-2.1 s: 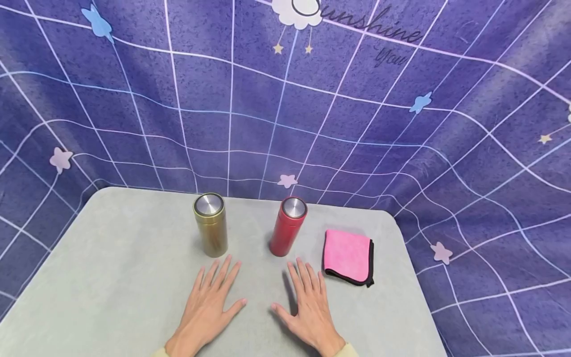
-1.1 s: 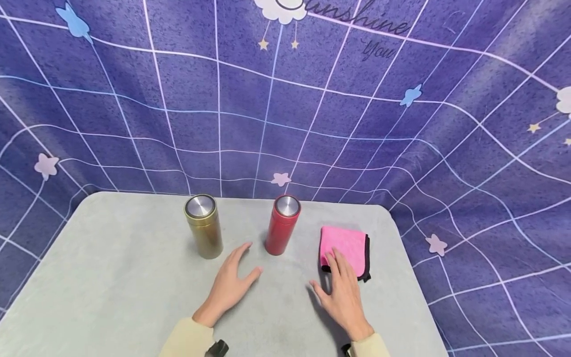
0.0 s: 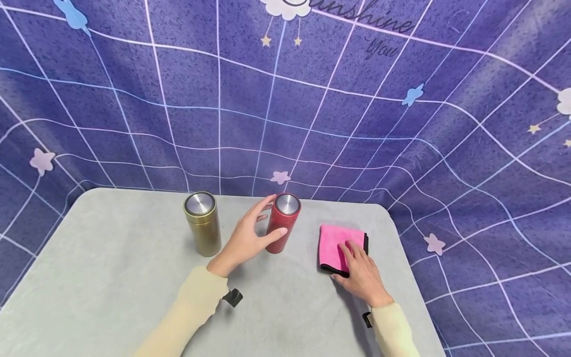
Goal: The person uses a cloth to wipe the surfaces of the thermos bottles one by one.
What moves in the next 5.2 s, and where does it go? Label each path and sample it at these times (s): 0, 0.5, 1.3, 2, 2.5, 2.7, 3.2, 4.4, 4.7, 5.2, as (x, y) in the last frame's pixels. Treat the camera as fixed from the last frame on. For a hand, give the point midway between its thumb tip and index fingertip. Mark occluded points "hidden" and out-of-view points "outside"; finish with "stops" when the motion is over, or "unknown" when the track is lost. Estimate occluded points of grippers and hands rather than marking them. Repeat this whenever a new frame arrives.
pink cloth with black trim: (344, 250) (343, 247) (342, 239) (338, 243) (333, 238) (330, 235) (318, 229) (311, 237) (311, 241) (312, 245)
left hand: (275, 213) (279, 208) (280, 209) (282, 211) (278, 208) (277, 206) (280, 206) (277, 203) (277, 202) (274, 198)
right hand: (330, 260) (330, 256) (336, 241) (335, 240) (328, 229) (324, 226) (315, 227) (304, 233) stops

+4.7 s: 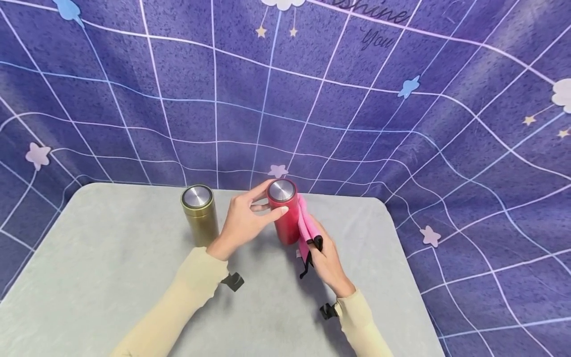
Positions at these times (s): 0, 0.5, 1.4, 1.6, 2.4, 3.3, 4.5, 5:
red thermos bottle: (285, 212) (284, 208) (288, 216) (288, 217) (287, 222) (284, 228) stops
pink cloth with black trim: (308, 232) (309, 236) (312, 232) (312, 229) (312, 225) (306, 235) (298, 250) (292, 260)
right hand: (301, 226) (303, 228) (303, 225) (303, 222) (304, 221) (306, 243) (281, 259) (277, 271)

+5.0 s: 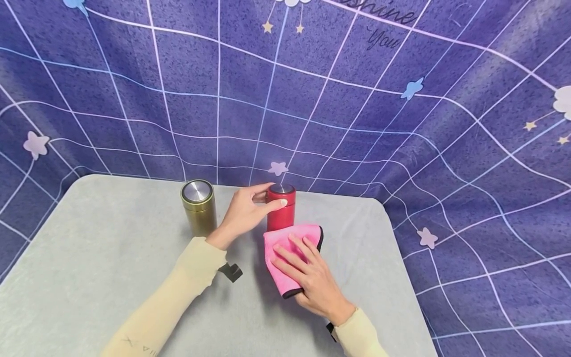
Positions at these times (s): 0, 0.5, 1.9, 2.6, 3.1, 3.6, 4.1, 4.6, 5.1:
red thermos bottle: (280, 223) (280, 221) (281, 219) (282, 222) (280, 227) (280, 226) (282, 227) (287, 233) (289, 235)
pink cloth with black trim: (292, 258) (289, 267) (290, 254) (293, 239) (298, 239) (312, 242) (327, 234) (317, 225) (313, 225)
left hand: (273, 193) (273, 187) (274, 189) (277, 194) (276, 200) (276, 200) (276, 203) (284, 211) (283, 213)
right hand: (276, 269) (272, 279) (271, 260) (280, 244) (293, 243) (302, 236) (323, 220) (314, 217) (307, 215)

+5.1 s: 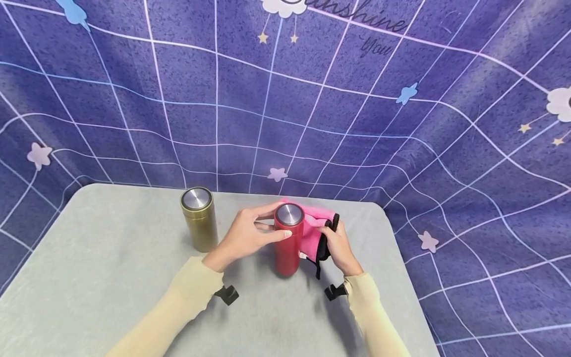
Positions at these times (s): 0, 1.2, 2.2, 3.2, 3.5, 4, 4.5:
pink cloth with black trim: (312, 230) (311, 240) (308, 249) (311, 248) (312, 247) (315, 241) (314, 225)
left hand: (282, 218) (285, 216) (280, 208) (288, 213) (288, 204) (283, 199) (282, 198)
right hand: (305, 220) (305, 230) (302, 239) (303, 239) (305, 235) (316, 238) (314, 226)

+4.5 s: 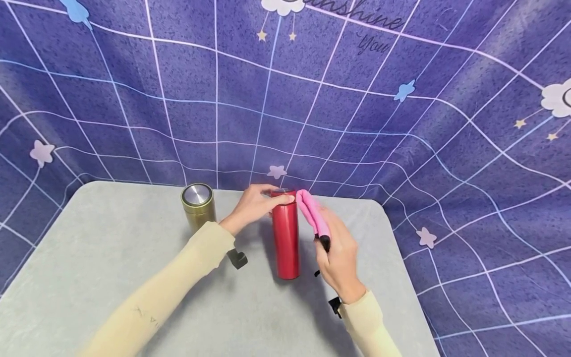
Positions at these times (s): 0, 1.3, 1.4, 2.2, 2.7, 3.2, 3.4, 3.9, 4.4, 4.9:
pink cloth with black trim: (313, 220) (289, 239) (288, 239) (286, 252) (287, 267) (286, 278) (286, 273) (283, 257) (282, 249) (283, 254)
right hand: (312, 221) (266, 261) (266, 262) (261, 279) (263, 298) (267, 310) (266, 305) (260, 285) (258, 275) (257, 281)

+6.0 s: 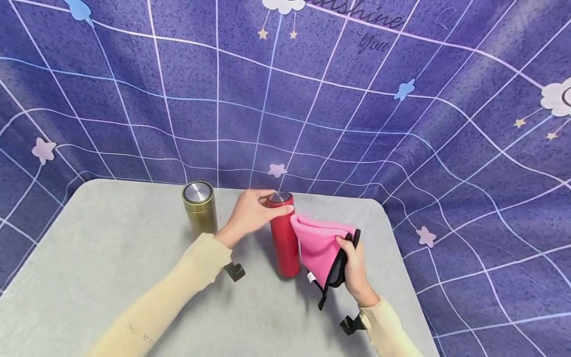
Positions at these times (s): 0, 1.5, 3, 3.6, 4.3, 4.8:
pink cloth with black trim: (324, 251) (323, 220) (310, 219) (308, 219) (299, 227) (297, 223)
left hand: (281, 202) (285, 225) (287, 228) (289, 232) (277, 229) (271, 235)
right hand: (329, 240) (326, 214) (305, 211) (305, 223) (277, 242) (271, 238)

